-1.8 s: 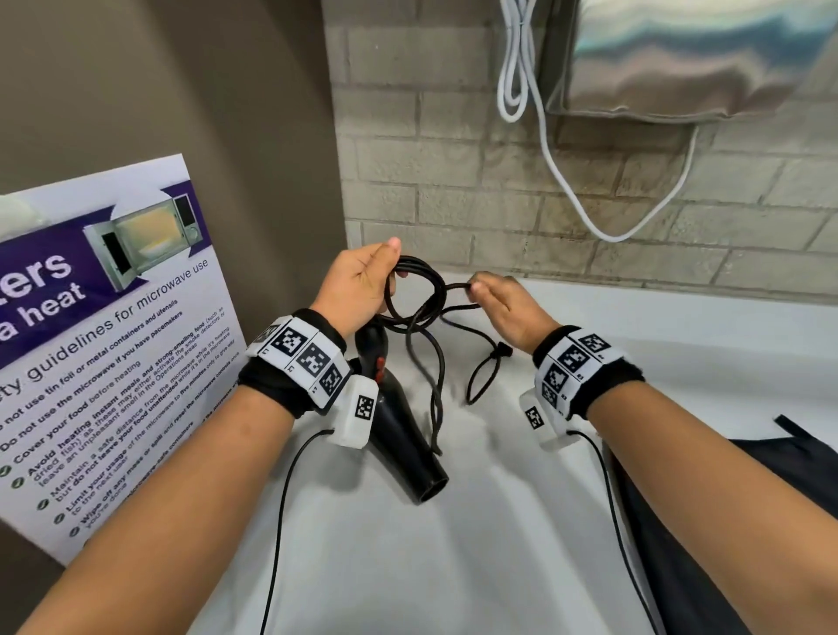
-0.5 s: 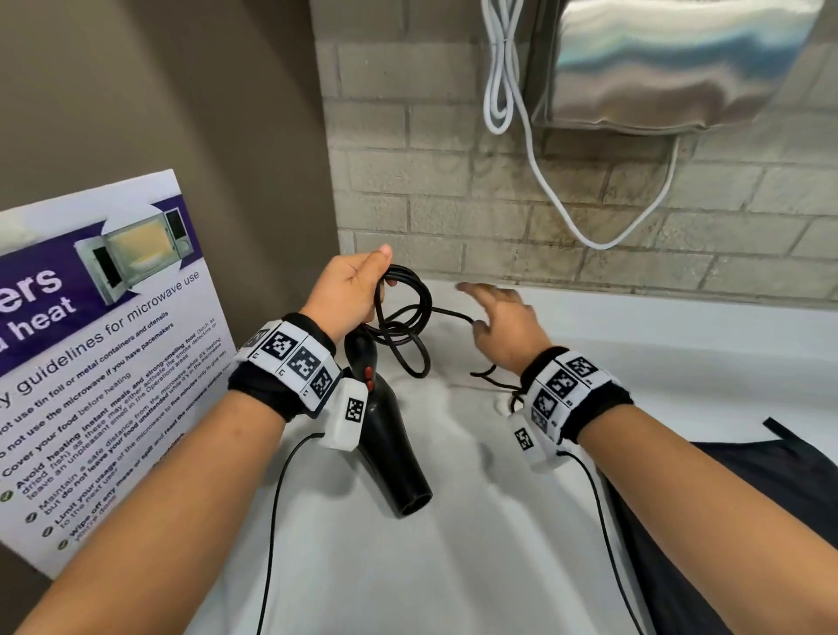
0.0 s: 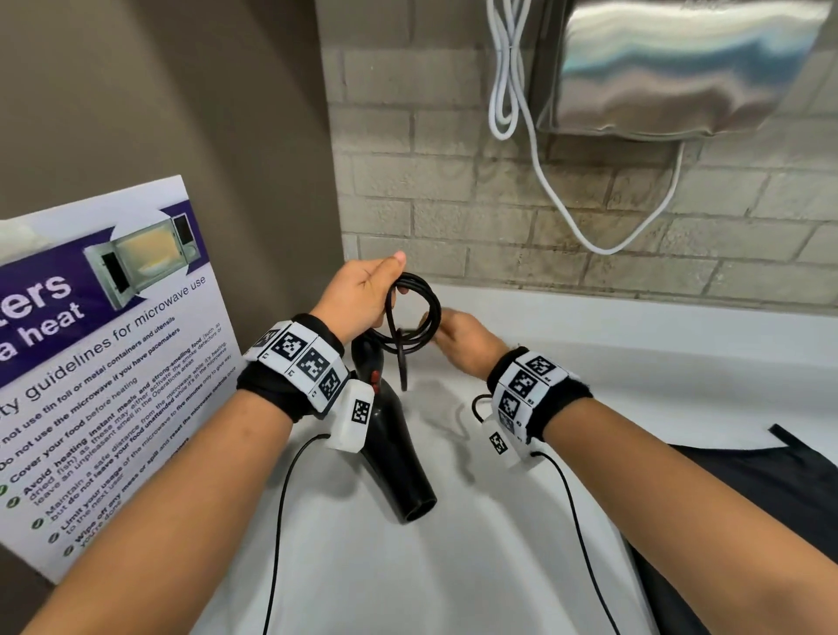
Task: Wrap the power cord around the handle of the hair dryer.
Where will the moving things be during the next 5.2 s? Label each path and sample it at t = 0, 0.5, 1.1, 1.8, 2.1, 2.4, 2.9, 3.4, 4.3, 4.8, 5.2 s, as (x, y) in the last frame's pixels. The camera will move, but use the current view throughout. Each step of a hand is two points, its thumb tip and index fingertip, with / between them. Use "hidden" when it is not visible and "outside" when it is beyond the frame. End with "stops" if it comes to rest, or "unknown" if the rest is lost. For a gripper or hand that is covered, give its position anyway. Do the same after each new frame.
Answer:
left hand: (397, 250)/(400, 294) (393, 251)/(391, 297) (391, 238)/(387, 282) (384, 234)/(390, 281) (389, 240)/(397, 285) (398, 245)/(398, 290) (393, 259)/(385, 286) (427, 281)/(411, 310) (421, 262)/(415, 292) (448, 284)/(431, 296) (446, 276)/(430, 291)
right hand: (421, 324)/(416, 330) (515, 305)/(511, 316) (426, 325)/(421, 294) (412, 328)/(413, 297) (406, 315)/(414, 287) (400, 309)/(403, 286) (433, 340)/(449, 349) (448, 291)/(438, 302) (450, 299)/(460, 328) (426, 325)/(423, 333) (519, 316)/(509, 319)

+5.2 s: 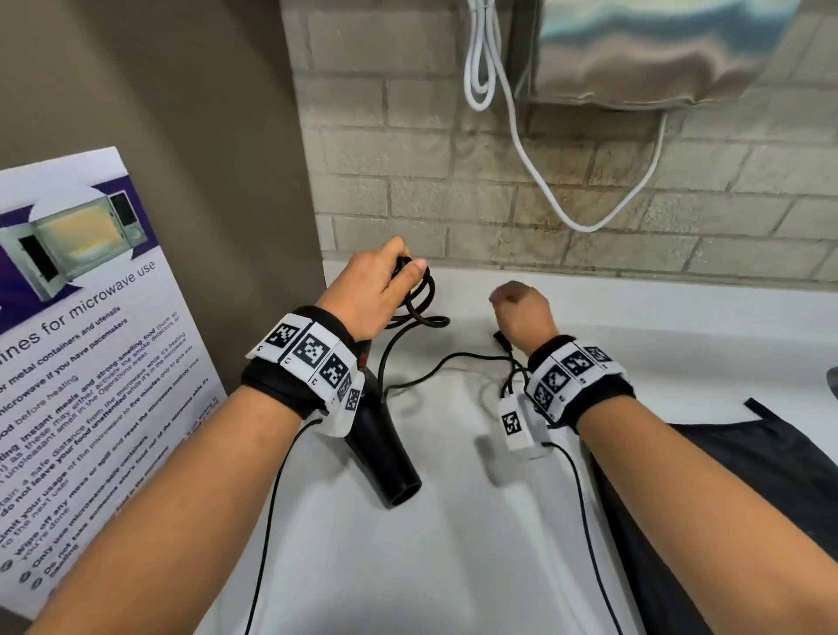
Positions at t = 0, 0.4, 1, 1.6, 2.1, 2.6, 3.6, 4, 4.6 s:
black hair dryer with power cord: (369, 424) (374, 430) (378, 425) (374, 422) (374, 423) (371, 418) (370, 430) (376, 427) (384, 434)
left hand: (421, 256)/(405, 273) (439, 260)/(422, 274) (437, 254)/(425, 275) (403, 237)/(397, 268) (410, 258)/(409, 274) (393, 252)/(390, 279) (363, 230)/(372, 263) (375, 234)/(378, 268) (382, 220)/(380, 257)
right hand: (500, 297)/(490, 300) (512, 360)/(512, 356) (493, 325)/(490, 320) (436, 293)/(433, 282) (412, 295)/(388, 266) (448, 268)/(430, 263) (419, 300)/(404, 305) (530, 287)/(528, 293) (447, 304)/(442, 275)

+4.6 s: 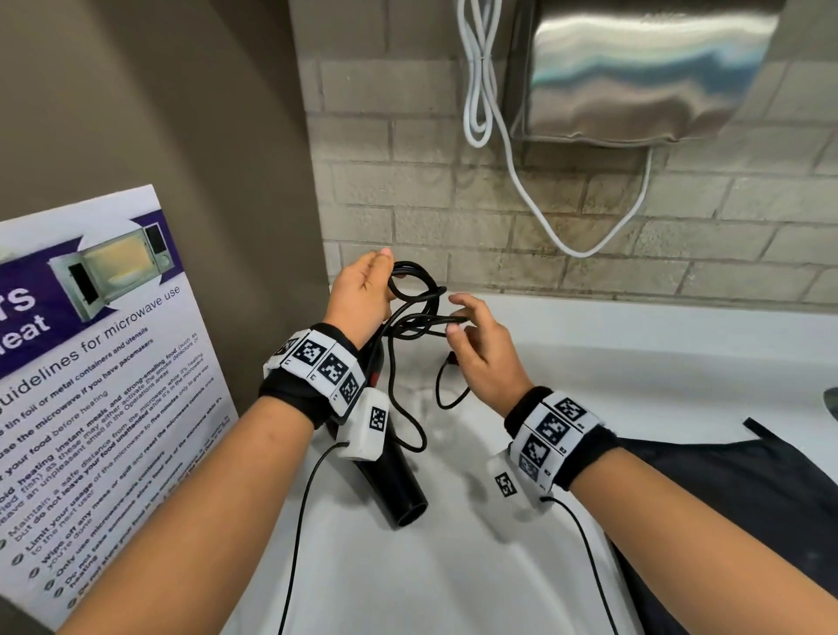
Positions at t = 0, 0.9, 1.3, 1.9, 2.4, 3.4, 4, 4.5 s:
left hand: (388, 247)/(386, 282) (376, 245)/(389, 277) (364, 244)/(370, 276) (365, 244)/(379, 272) (359, 244)/(368, 270) (367, 257)/(383, 273) (374, 254)/(375, 274) (374, 249)/(369, 275)
right hand: (449, 325)/(444, 299) (420, 302)/(424, 274) (404, 304)/(421, 294) (396, 299)/(407, 253) (423, 276)/(408, 281) (432, 300)/(417, 292) (463, 304)/(464, 277) (455, 307)/(463, 295)

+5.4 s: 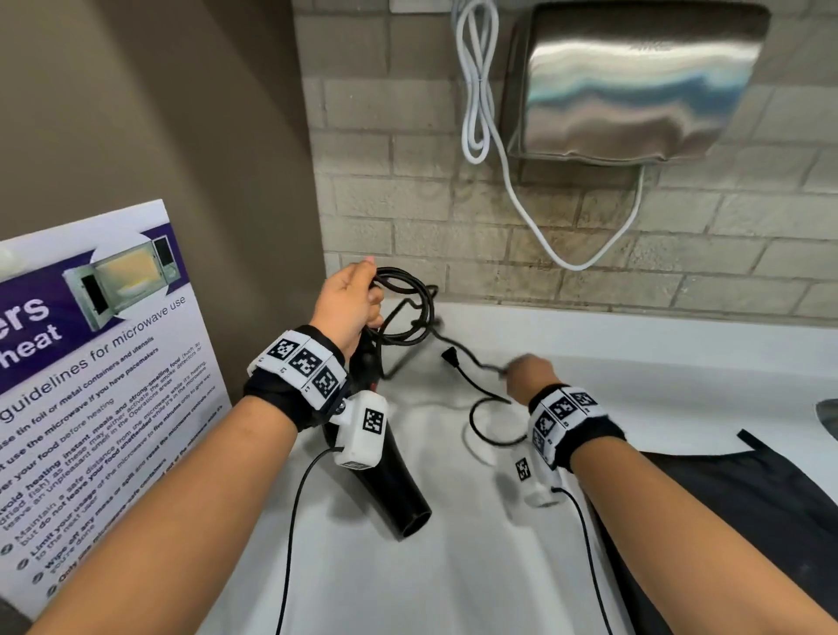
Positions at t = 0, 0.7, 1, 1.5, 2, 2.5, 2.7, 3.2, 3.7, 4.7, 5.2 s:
black hair dryer with power cord: (388, 456) (386, 452) (378, 453) (377, 459) (366, 444) (373, 444) (372, 445) (381, 450) stops
left hand: (374, 258)/(370, 282) (380, 260)/(376, 283) (347, 262)/(342, 285) (372, 266)/(375, 288) (401, 291)/(398, 305) (428, 290)/(424, 288) (420, 285)/(410, 298) (411, 273)/(411, 292) (418, 290)/(414, 303) (416, 302)/(414, 312) (406, 294)/(409, 308)
right hand: (509, 371)/(502, 371) (446, 317)/(434, 316) (536, 363)/(536, 364) (423, 324)/(404, 323) (438, 268)/(433, 273) (421, 248)/(420, 255) (429, 258)/(428, 268) (402, 332)/(405, 332) (411, 349)/(423, 359) (502, 380)/(510, 401) (487, 349)/(486, 367)

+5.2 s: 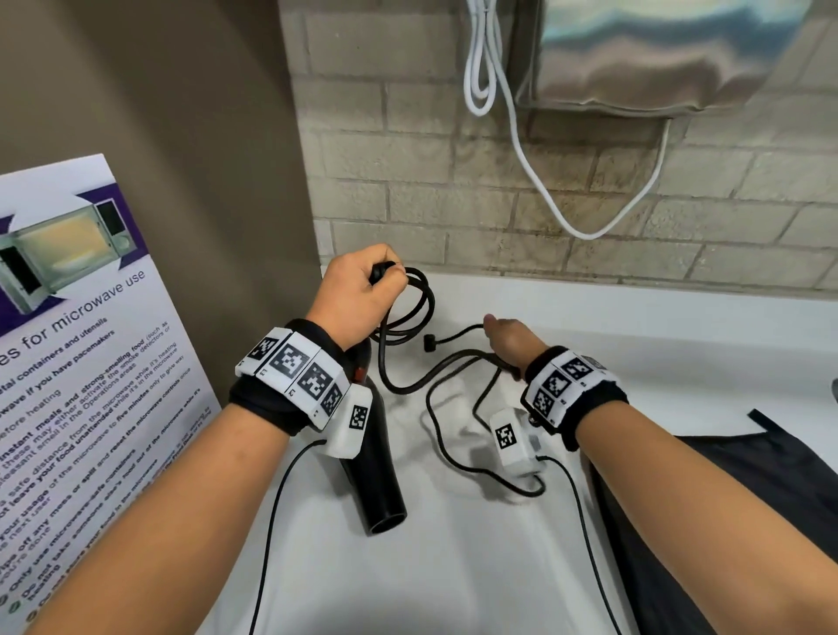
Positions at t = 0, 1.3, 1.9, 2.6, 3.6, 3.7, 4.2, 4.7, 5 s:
left hand: (399, 268)/(402, 283) (378, 254)/(379, 267) (379, 251)/(381, 266) (407, 262)/(410, 281) (393, 265)/(389, 287) (378, 261)/(383, 275) (375, 246)/(376, 269) (349, 235)/(352, 264) (343, 232)/(348, 261)
right hand: (488, 326)/(488, 345) (530, 298)/(505, 282) (487, 318)/(501, 309) (428, 285)/(447, 286) (569, 322)/(576, 332) (565, 349)/(566, 356) (423, 339)/(397, 317) (550, 314)/(550, 311) (505, 320)/(499, 297)

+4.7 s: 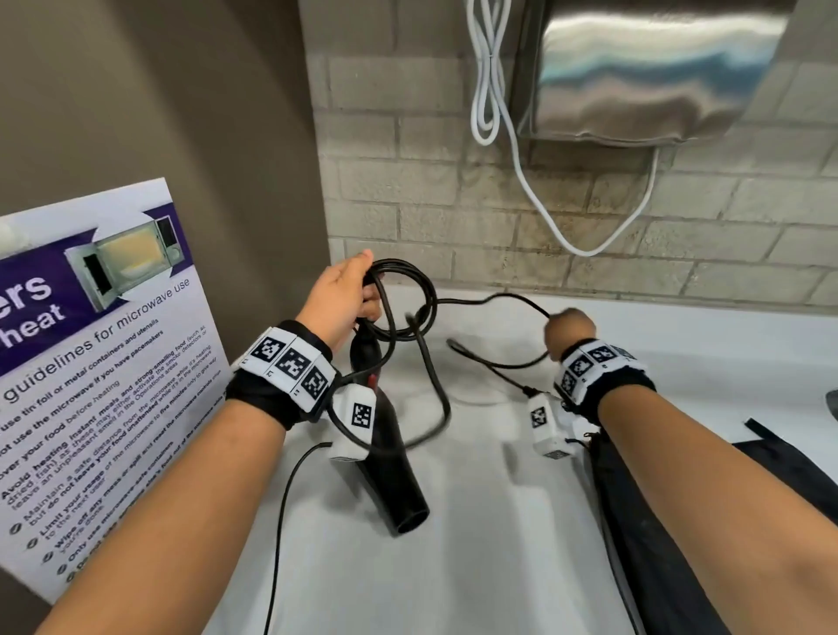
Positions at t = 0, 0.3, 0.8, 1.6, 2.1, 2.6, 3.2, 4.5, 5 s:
left hand: (369, 249)/(372, 275) (364, 247)/(369, 273) (377, 251)/(379, 279) (377, 254)/(369, 278) (392, 253)/(380, 280) (401, 261)/(396, 287) (409, 268)/(400, 292) (439, 301)/(431, 306) (408, 265)/(413, 282)
right hand: (552, 326)/(552, 323) (510, 331)/(503, 309) (464, 322)/(461, 327) (543, 397)/(549, 390) (446, 326)/(425, 326) (491, 279)/(471, 274) (500, 266)/(488, 263) (440, 250)/(436, 256) (406, 309)/(403, 333)

